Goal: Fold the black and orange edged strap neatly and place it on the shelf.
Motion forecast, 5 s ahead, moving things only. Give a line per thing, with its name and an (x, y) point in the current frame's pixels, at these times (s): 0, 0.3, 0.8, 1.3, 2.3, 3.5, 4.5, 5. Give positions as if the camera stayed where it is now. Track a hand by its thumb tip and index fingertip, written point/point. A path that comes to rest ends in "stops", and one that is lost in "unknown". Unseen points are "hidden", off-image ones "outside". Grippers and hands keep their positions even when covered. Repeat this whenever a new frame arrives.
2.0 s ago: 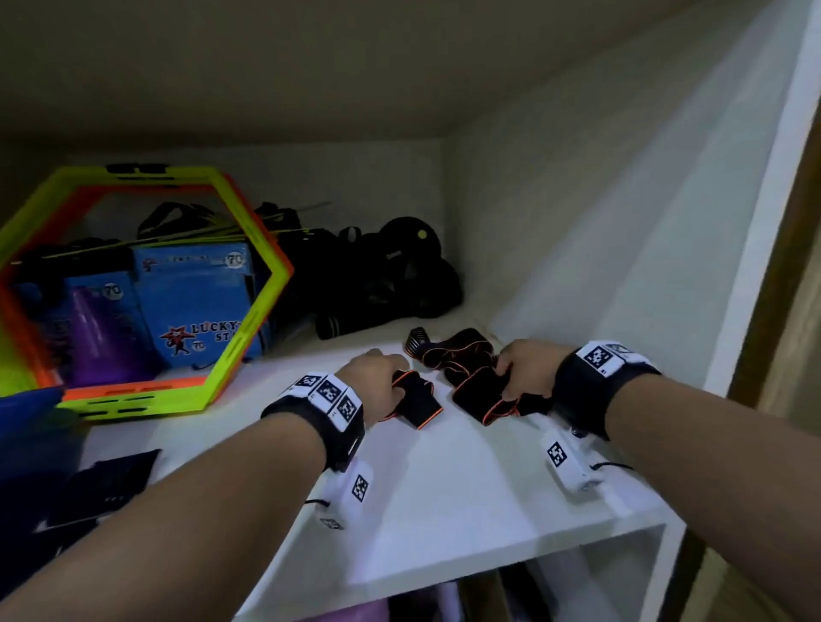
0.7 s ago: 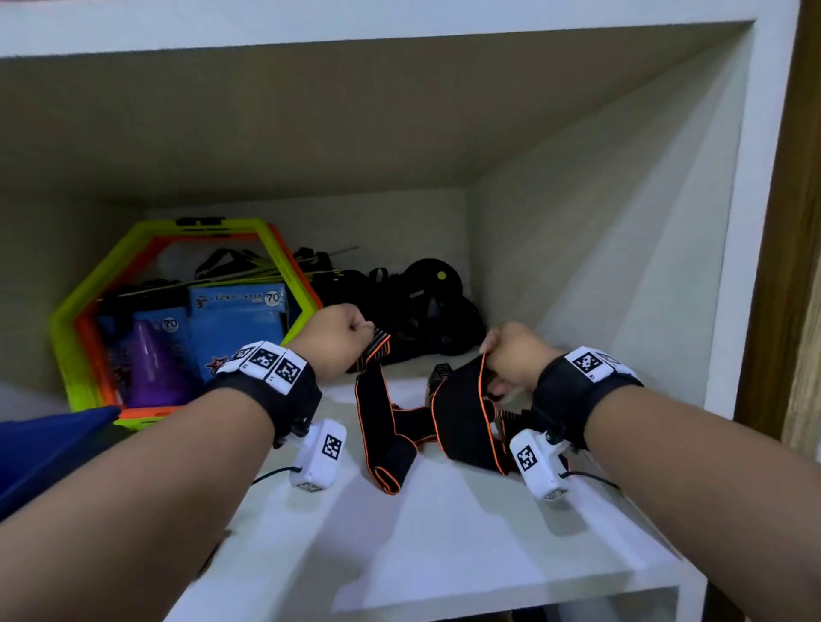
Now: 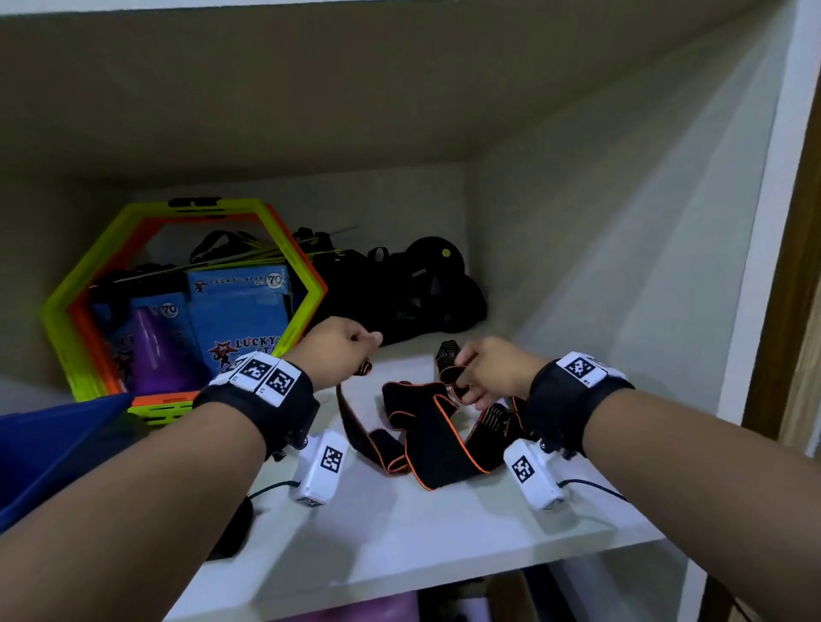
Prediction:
black strap with orange edges: (367, 436) (347, 460) (345, 438) (350, 412) (396, 428) (366, 429) (360, 468) (355, 484)
black strap with orange edges: (455, 442) (468, 460) (448, 414) (432, 398) hidden hidden (531, 431) (531, 431)
left hand: (380, 336)/(376, 352) (363, 376)/(356, 369) (335, 354)/(339, 335) (353, 303)/(346, 299) (368, 309)/(382, 320) (339, 373)/(335, 321) (335, 412)/(346, 390) (332, 424)/(335, 413)
right hand: (469, 378)/(457, 371) (496, 423)/(502, 423) (464, 354)/(454, 344) (385, 334)/(385, 319) (373, 280)/(383, 292) (369, 323)/(371, 305) (374, 485)/(377, 481) (336, 508)/(343, 458)

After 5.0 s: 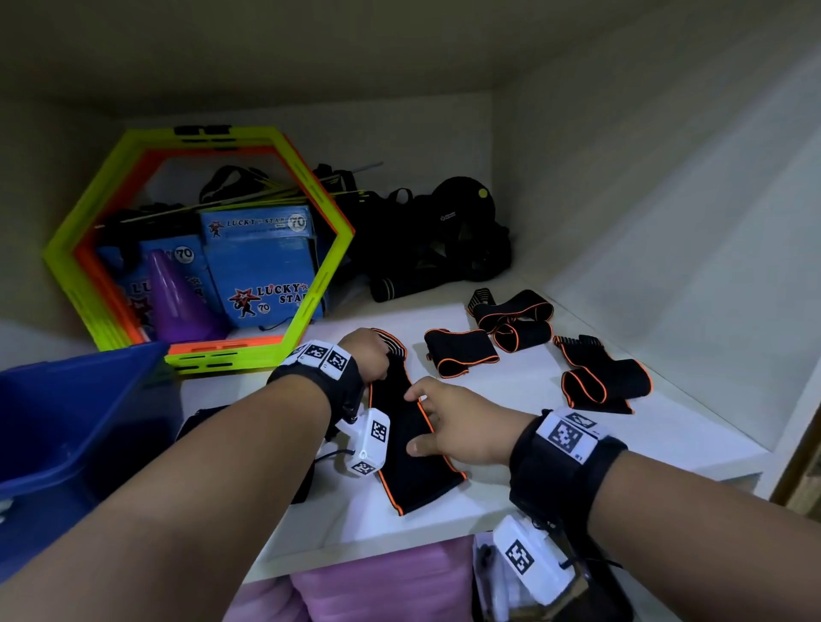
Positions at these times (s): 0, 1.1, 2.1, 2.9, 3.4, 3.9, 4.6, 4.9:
black strap with orange edges: (408, 430) (405, 428) (404, 434) (392, 421) (393, 422) (390, 412) (387, 410) (393, 416)
left hand: (382, 371)/(381, 360) (373, 378)/(369, 372) (405, 401)/(377, 417) (376, 471)/(363, 486) (357, 350)/(351, 363) (363, 362)/(367, 366) (382, 438)/(367, 446) (369, 431)/(368, 452)
right hand: (408, 454)/(405, 404) (401, 437)/(402, 425) (431, 467)/(452, 464) (432, 453)/(442, 458) (419, 375)/(422, 378) (415, 369)/(401, 367) (430, 426)/(429, 425) (428, 444)/(419, 445)

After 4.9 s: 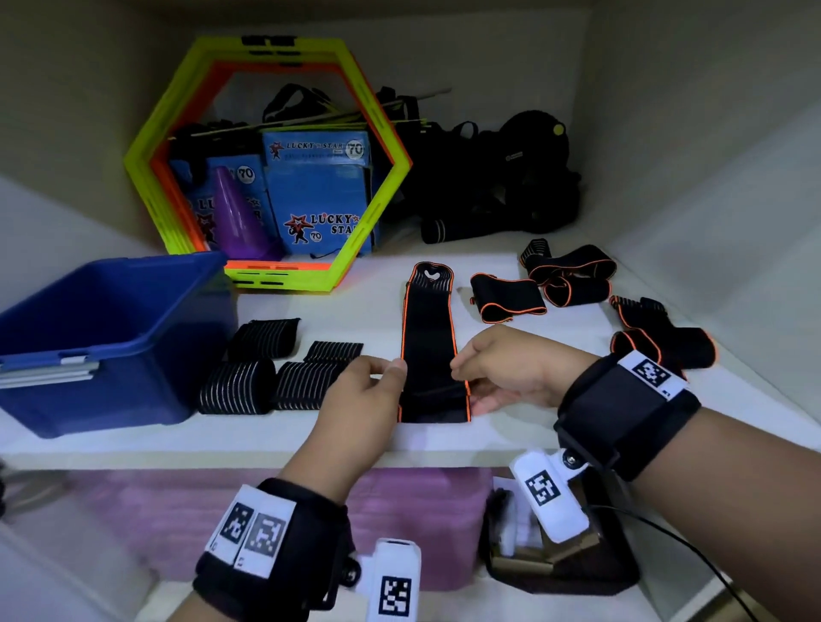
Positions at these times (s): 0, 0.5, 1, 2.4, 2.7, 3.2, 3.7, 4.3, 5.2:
left hand: (404, 354)/(402, 375) (402, 370)/(410, 383) (434, 437)/(434, 400) (431, 400)/(421, 368) (434, 407)/(426, 411) (432, 418)/(428, 415) (419, 380)/(419, 383) (429, 420)/(424, 384) (419, 381)/(393, 407)
right hand: (461, 379)/(452, 378) (471, 391)/(466, 389) (491, 417)/(467, 416) (447, 386)/(451, 371) (443, 399)/(450, 380) (444, 419)/(445, 412) (445, 379)/(450, 377) (452, 420)/(452, 404) (453, 369)/(467, 371)

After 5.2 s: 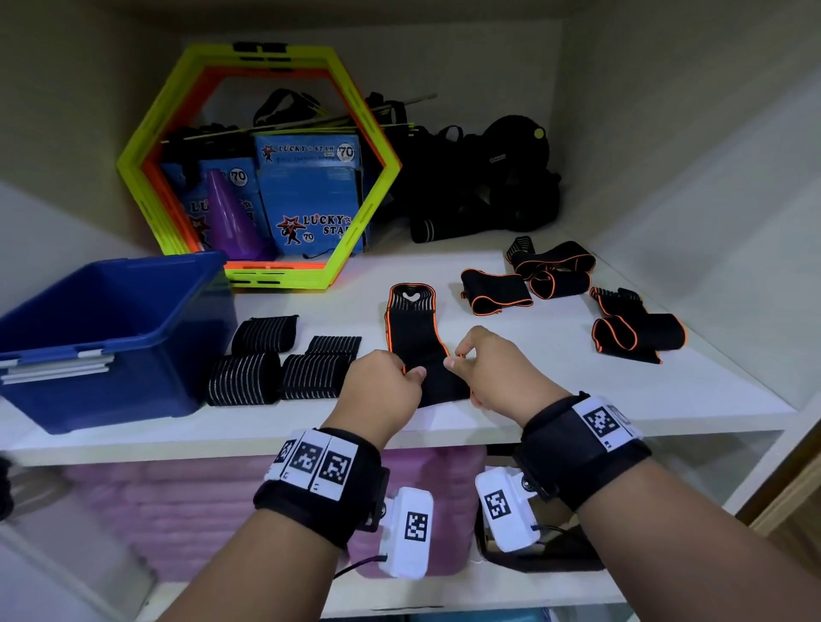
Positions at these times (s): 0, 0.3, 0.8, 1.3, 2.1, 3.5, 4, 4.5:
black strap with orange edges: (419, 346) (418, 347) (410, 348) (410, 347) (422, 363) (421, 353) stops
left hand: (418, 367)/(395, 392) (416, 368)/(398, 359) (413, 377)/(405, 366) (417, 389)/(412, 383) (421, 379)/(417, 371) (428, 394)/(422, 390) (421, 386)/(413, 397) (408, 342)/(383, 333)
right hand: (449, 356)/(462, 357) (450, 357)/(438, 344) (453, 371)/(441, 352) (442, 385)/(442, 373) (437, 379)/(436, 364) (444, 388)/(444, 388) (445, 381)/(437, 365) (435, 337)/(450, 320)

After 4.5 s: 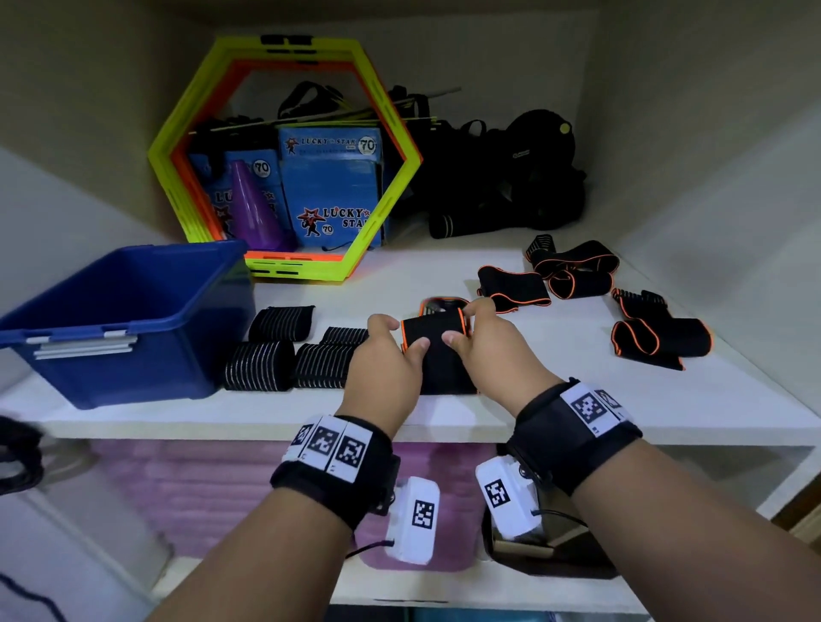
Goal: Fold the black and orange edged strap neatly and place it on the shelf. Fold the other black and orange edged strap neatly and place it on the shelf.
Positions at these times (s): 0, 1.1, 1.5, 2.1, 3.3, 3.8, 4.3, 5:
black strap with orange edges: (437, 346) (457, 359) (453, 355) (420, 334) (326, 289) (319, 292) (333, 306) (340, 288)
left hand: (421, 336)/(396, 326) (464, 413)/(445, 367) (450, 390)/(439, 353) (325, 358)/(325, 356) (316, 321)/(320, 321) (328, 356)/(331, 329) (331, 332)/(334, 312) (425, 307)/(417, 310)
right hand: (448, 332)/(464, 316) (470, 412)/(467, 364) (466, 389)/(464, 350) (435, 365)/(433, 337) (347, 313)/(336, 306) (342, 322)/(330, 320) (358, 305)/(351, 302) (508, 312)/(507, 311)

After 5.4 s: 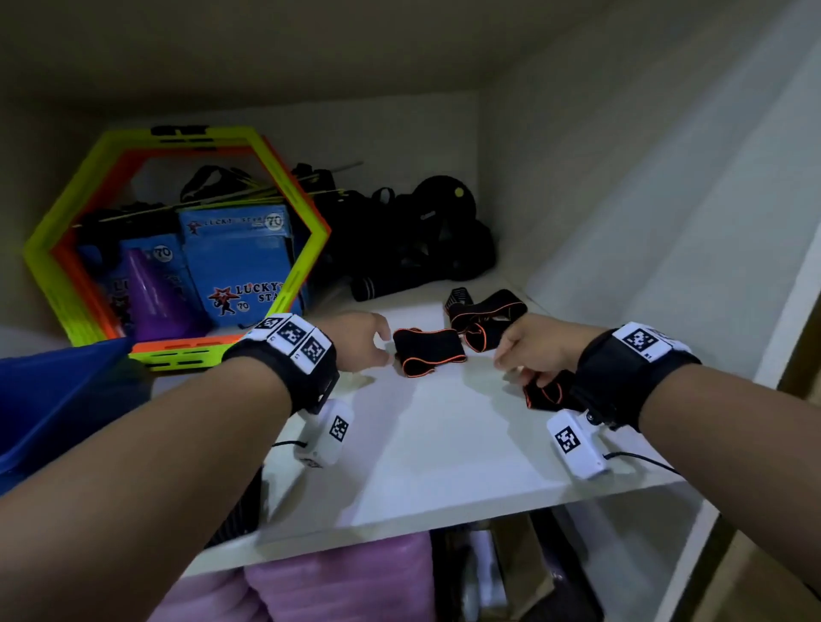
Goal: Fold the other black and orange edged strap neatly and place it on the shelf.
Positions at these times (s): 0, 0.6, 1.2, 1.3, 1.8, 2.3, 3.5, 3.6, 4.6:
black strap with orange edges: (549, 392) (567, 381) (552, 385) (551, 388) (546, 387) (545, 379) (446, 394) (446, 394) hidden
black strap with orange edges: (428, 350) (440, 351) (420, 384) (424, 384) (436, 398) (423, 385) (402, 359) (403, 357) (381, 357)
left hand: (393, 355)/(387, 337) (427, 370)/(413, 362) (412, 372)/(392, 352) (418, 374)/(394, 346) (415, 453)/(417, 419) (394, 367)/(399, 367) (388, 237)/(386, 239) (381, 227)/(373, 221) (332, 208)/(328, 146)
right hand: (498, 365)/(501, 366) (563, 397)/(567, 388) (512, 361)/(536, 364) (510, 359)/(532, 359) (584, 447)/(560, 429) (538, 360)/(548, 371) (415, 289)/(416, 251) (424, 265)/(426, 233) (393, 202)/(395, 182)

